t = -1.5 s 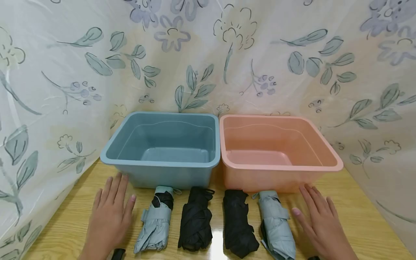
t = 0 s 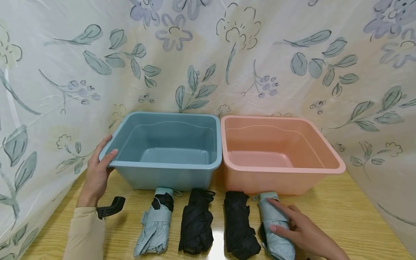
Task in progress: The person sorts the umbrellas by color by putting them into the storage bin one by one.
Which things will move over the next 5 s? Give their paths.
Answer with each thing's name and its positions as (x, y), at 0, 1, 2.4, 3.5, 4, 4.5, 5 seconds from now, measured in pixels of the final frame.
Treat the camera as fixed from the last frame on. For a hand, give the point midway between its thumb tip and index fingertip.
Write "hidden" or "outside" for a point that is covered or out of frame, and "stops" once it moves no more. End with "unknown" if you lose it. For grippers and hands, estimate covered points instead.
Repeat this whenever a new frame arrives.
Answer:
light blue folded umbrella: (276, 225) (283, 223) (191, 144) (137, 137) (134, 143) (130, 149) (133, 150)
right hand: (272, 212) (275, 211) (183, 135) (131, 128) (133, 132) (131, 137) (129, 142)

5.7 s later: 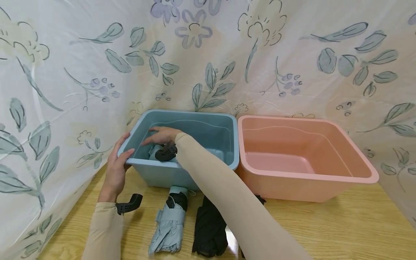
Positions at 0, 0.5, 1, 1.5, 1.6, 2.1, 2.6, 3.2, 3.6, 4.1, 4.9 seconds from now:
black folded umbrella: (261, 240) (261, 240) (261, 240) (261, 240) (261, 240) (261, 240) (261, 240) (264, 231) (262, 232) (259, 237) (257, 232)
right hand: (145, 136) (149, 131) (156, 132) (189, 148) (196, 152) (240, 183) (255, 206) (248, 217) (248, 217) (243, 218) (240, 221)

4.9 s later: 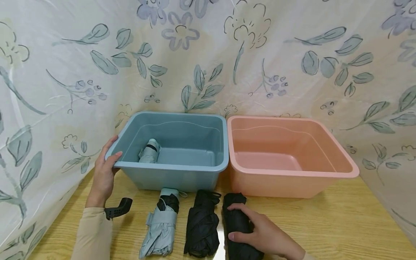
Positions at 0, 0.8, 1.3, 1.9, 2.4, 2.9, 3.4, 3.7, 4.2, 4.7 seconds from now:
black folded umbrella: (240, 228) (246, 226) (258, 221) (273, 155) (257, 139) (245, 146) (245, 152) (244, 153) (243, 156) (242, 157)
right hand: (230, 221) (242, 219) (259, 212) (270, 143) (250, 131) (236, 142) (237, 147) (236, 151) (236, 155) (234, 158)

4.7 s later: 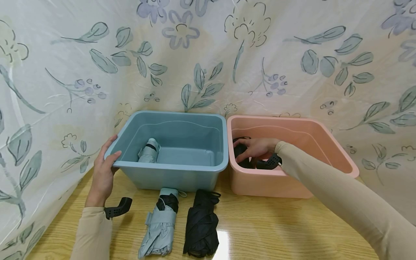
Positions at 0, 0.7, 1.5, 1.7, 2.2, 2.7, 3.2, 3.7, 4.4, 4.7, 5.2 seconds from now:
right hand: (234, 156) (234, 152) (240, 135) (241, 134) (241, 155) (227, 195) (209, 209) (194, 207) (195, 212) (190, 216) (191, 214)

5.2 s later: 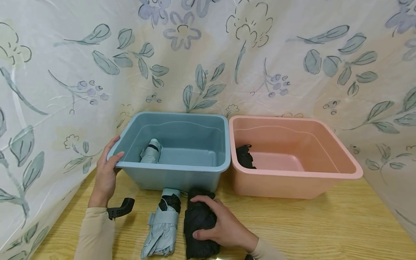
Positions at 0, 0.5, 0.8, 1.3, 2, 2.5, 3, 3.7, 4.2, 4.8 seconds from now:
black folded umbrella: (200, 224) (204, 221) (214, 219) (240, 200) (272, 145) (274, 139) (271, 144) (264, 152) (264, 156) (262, 158)
right hand: (192, 215) (203, 209) (212, 207) (241, 187) (272, 134) (270, 128) (264, 136) (257, 149) (257, 154) (260, 156)

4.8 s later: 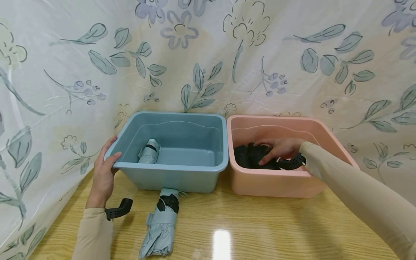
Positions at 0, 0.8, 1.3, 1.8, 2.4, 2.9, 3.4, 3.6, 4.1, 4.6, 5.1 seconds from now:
right hand: (257, 155) (263, 142) (269, 139) (267, 153) (239, 197) (196, 219) (166, 213) (158, 213) (154, 215) (154, 220) (159, 219)

